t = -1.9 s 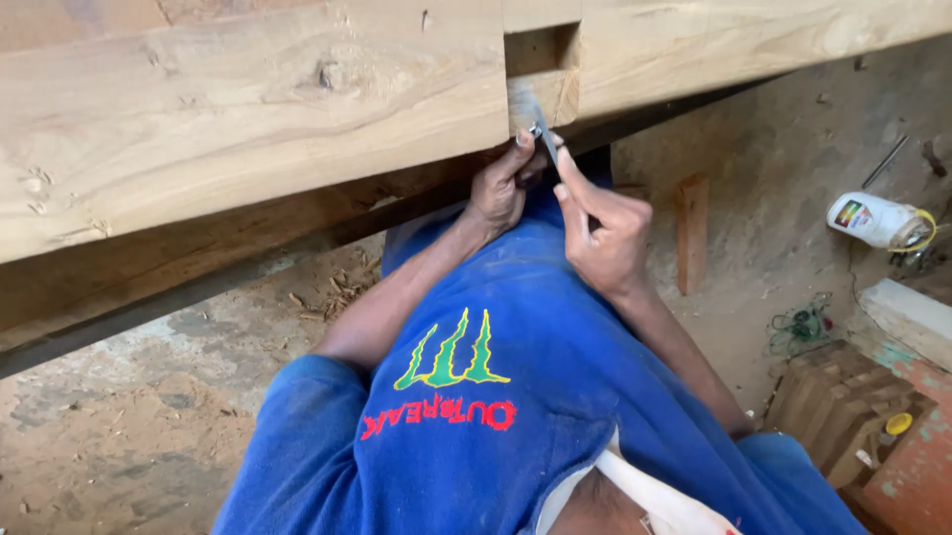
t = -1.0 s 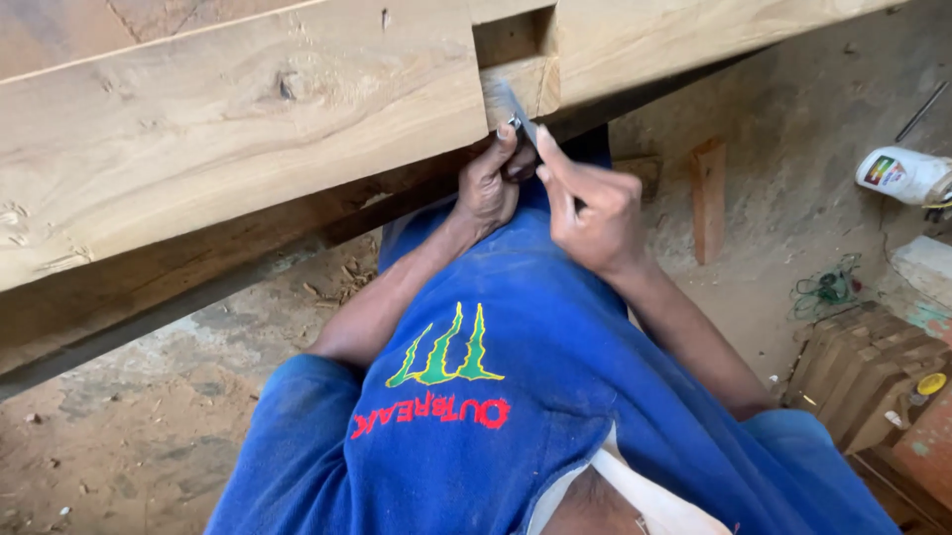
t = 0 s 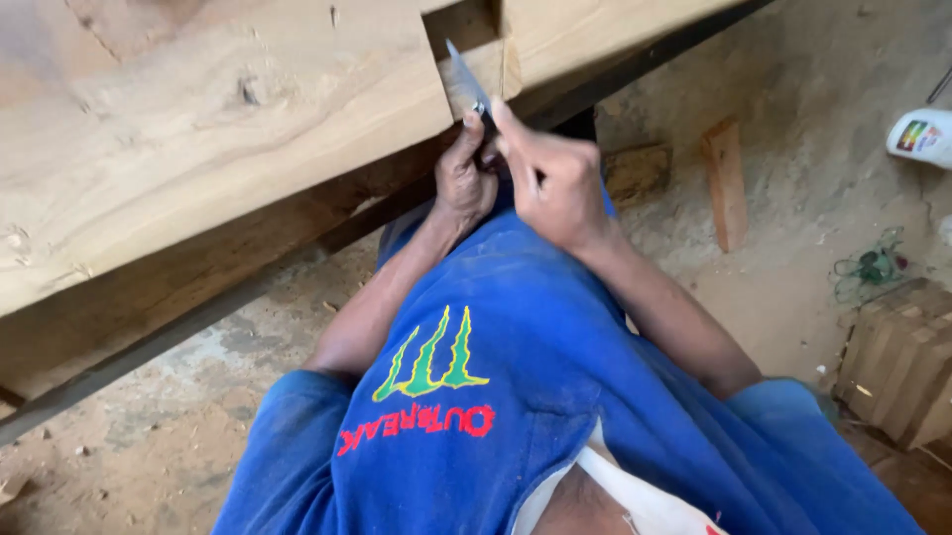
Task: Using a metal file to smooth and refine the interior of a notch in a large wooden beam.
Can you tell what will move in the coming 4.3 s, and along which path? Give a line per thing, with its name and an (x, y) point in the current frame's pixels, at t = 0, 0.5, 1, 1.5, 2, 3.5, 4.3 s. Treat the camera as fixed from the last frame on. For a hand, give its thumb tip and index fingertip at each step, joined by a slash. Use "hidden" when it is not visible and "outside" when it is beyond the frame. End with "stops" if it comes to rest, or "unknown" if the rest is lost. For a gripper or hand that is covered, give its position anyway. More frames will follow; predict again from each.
slim metal file: (476, 91) (561, 76) (517, 118) (504, 118) (487, 77) (508, 102) (501, 79)
small dark metal cutter bit: (480, 110) (483, 100) (491, 94) (494, 97) (494, 101) (491, 110) (499, 111)
left hand: (470, 104)/(495, 116) (468, 106)/(511, 104) (481, 104)/(512, 107) (483, 106)/(526, 94) (491, 112)/(514, 133) (486, 104)/(510, 116) (492, 114)/(510, 128)
right hand: (507, 142)/(498, 98) (568, 118)/(570, 73) (534, 156)/(529, 118) (523, 151)/(517, 114) (512, 125)/(506, 81) (537, 148)/(526, 96) (524, 132)/(521, 79)

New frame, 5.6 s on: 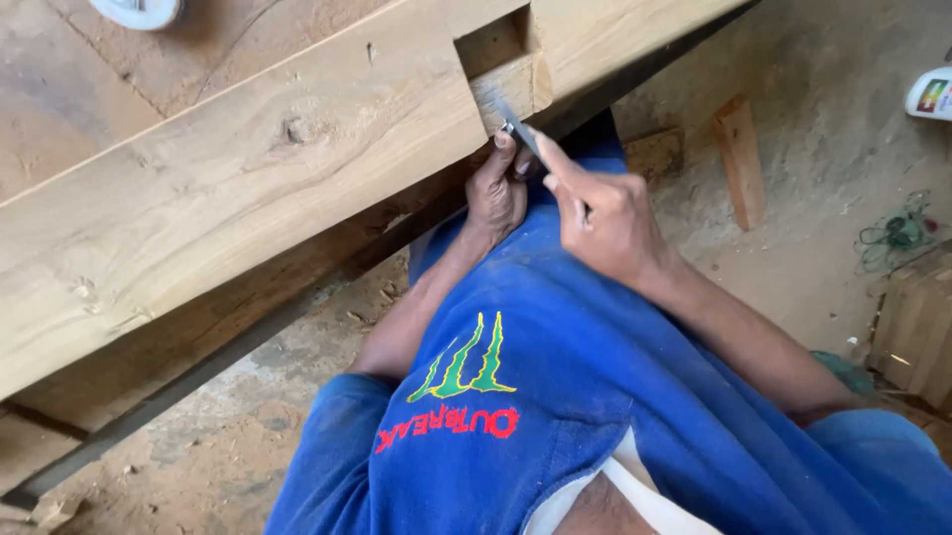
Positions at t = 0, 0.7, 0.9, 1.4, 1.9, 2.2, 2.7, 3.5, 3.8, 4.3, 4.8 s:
slim metal file: (527, 137) (509, 111) (523, 128) (536, 148) (521, 131) (521, 127) (509, 106) (515, 102) (505, 117) (514, 109) (528, 124)
small dark metal cutter bit: (509, 128) (507, 124) (509, 124) (506, 121) (502, 127) (499, 124) (504, 121) (507, 116) (491, 121) (499, 115) (494, 113)
right hand: (558, 179)/(543, 128) (539, 160)/(530, 106) (552, 166)/(539, 119) (563, 191)/(555, 142) (544, 175)/(538, 122) (550, 178)/(540, 127) (540, 156)/(530, 104) (545, 148)/(540, 104) (547, 165)/(534, 113) (544, 156)/(535, 107) (558, 167)/(544, 117)

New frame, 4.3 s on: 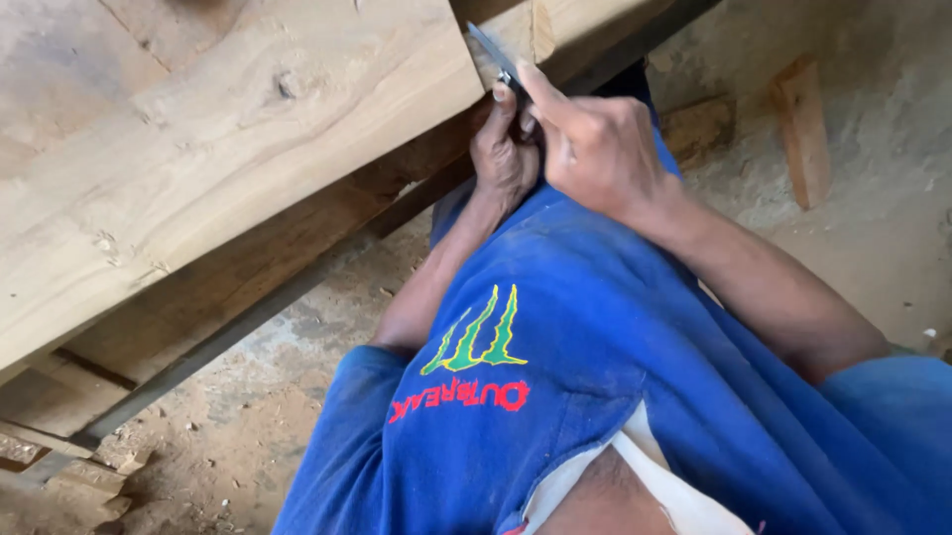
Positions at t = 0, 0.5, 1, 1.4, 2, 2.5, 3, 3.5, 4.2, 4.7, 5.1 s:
slim metal file: (504, 65) (520, 81) (528, 97) outside outside outside outside outside (634, 41) (533, 95) (533, 94)
small dark metal cutter bit: (504, 79) (498, 77) (493, 75) (514, 94) (527, 108) (537, 110) (546, 116) (553, 98) (543, 104) (529, 100) (532, 92)
left hand: (498, 97)/(528, 105) (491, 95)/(526, 93) (484, 80)/(518, 81) (501, 94)/(535, 86) (519, 112)/(542, 107) (538, 116)/(550, 105) (544, 123)/(544, 99) (550, 114)/(548, 91) (536, 110)/(560, 101) (519, 104)/(543, 109) (521, 96)/(542, 109)
right hand: (542, 115)/(525, 62) (556, 125)/(534, 71) (562, 141)/(545, 89) (690, 42)/outside outside outside outside (718, 3)/outside (657, 72)/(662, 22) (561, 142)/(549, 94) (557, 133)/(548, 87)

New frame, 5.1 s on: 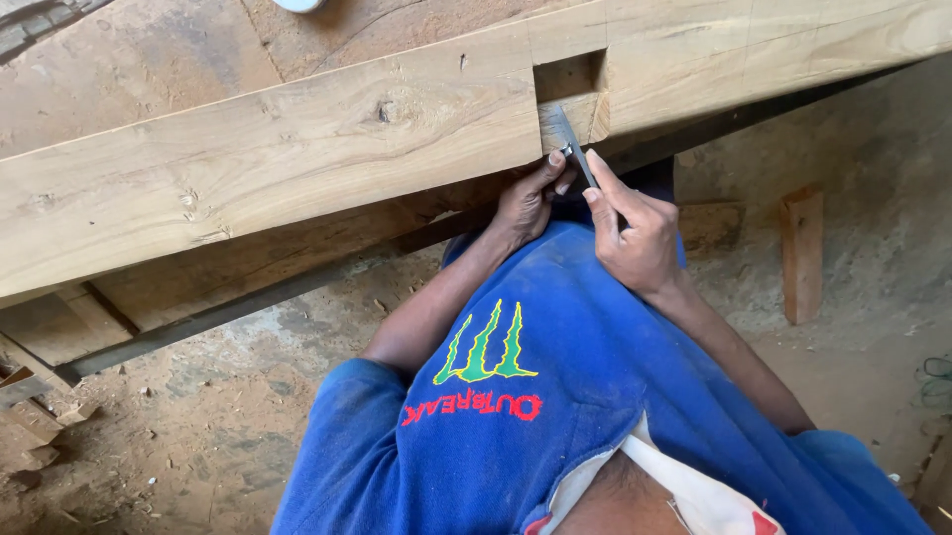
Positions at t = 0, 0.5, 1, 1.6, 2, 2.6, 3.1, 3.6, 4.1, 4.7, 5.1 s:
slim metal file: (579, 155) (568, 132) (561, 116) (556, 112) (572, 129) (572, 127) (571, 129) (557, 107) (567, 99) (561, 96) (573, 138)
small dark metal cutter bit: (567, 152) (564, 149) (555, 146) (554, 148) (555, 139) (556, 133) (549, 140) (547, 137) (557, 130) (547, 128) (545, 135)
left hand: (558, 152)/(571, 168) (558, 147)/(568, 165) (545, 151)/(559, 164) (548, 147)/(562, 163) (547, 138)/(565, 145) (551, 137)/(565, 140) (546, 133)/(564, 143) (542, 141)/(559, 154) (546, 138)/(562, 149) (539, 139)/(557, 150) (542, 132)/(562, 139)
right hand: (591, 191)/(593, 153) (582, 169)/(582, 132) (583, 162)/(582, 125) (577, 155)/(577, 118) (588, 167)/(585, 126) (593, 171)/(591, 129) (585, 159)/(587, 118) (580, 157)/(576, 113) (585, 159)/(578, 114) (582, 157)/(574, 109) (589, 173)/(584, 130)

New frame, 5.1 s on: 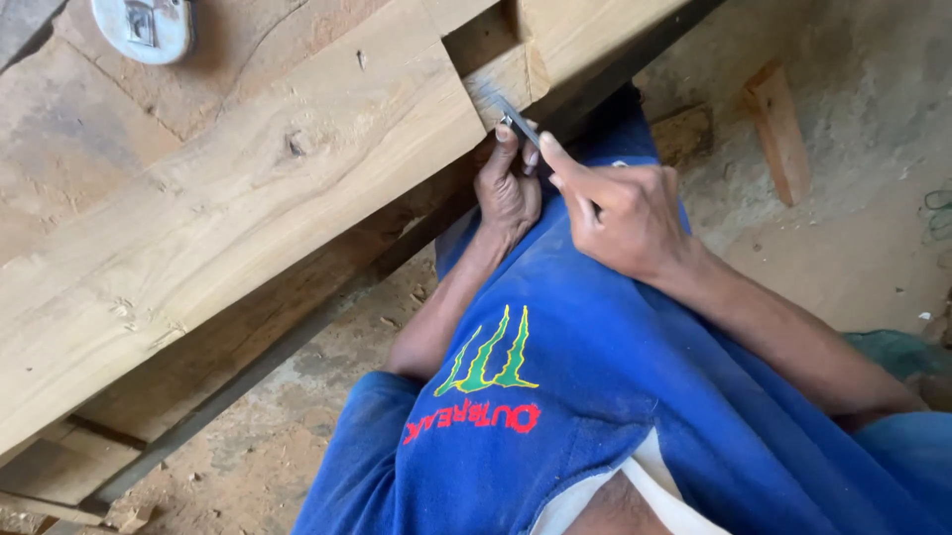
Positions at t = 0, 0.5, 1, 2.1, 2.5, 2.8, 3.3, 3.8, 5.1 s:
slim metal file: (528, 132) (503, 99) (519, 96) (641, 41) (552, 112) (545, 99) (537, 85) (555, 112) (528, 84)
small dark metal cutter bit: (507, 122) (502, 118) (514, 119) (517, 99) (513, 109) (517, 108) (514, 103) (502, 108) (496, 107)
right hand: (556, 163)/(537, 121) (551, 144)/(528, 97) (560, 144)/(544, 108) (638, 98)/(642, 51) (574, 158)/(574, 114) (574, 152)/(573, 102) (573, 138)/(564, 94) (585, 145)/(572, 103) (566, 127)/(553, 87)

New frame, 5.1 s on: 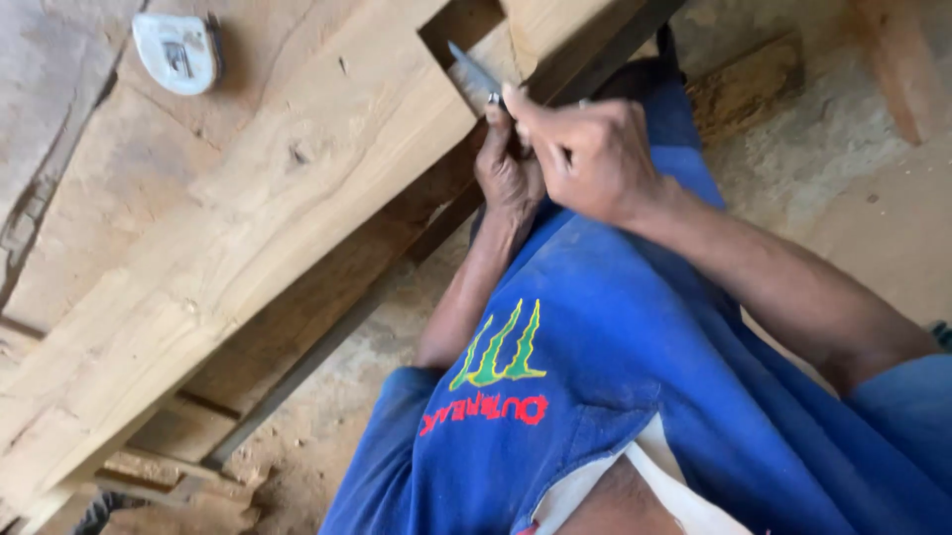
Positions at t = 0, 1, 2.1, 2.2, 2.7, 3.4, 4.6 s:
slim metal file: (489, 83) (543, 97) (468, 114) (457, 79) (470, 86) (541, 92) (535, 66)
small dark metal cutter bit: (495, 100) (506, 90) (507, 93) (501, 79) (501, 98) (526, 87) (537, 78)
left hand: (492, 109)/(520, 112) (483, 105)/(523, 83) (500, 100)/(528, 90) (497, 98)/(527, 95) (491, 114)/(518, 99) (520, 100)/(539, 144) (532, 89)/(549, 136)
right hand: (536, 121)/(513, 83) (568, 138)/(563, 93) (492, 138)/(469, 102) (498, 130)/(477, 90) (507, 125)/(489, 98) (578, 113)/(550, 89) (589, 102)/(554, 76)

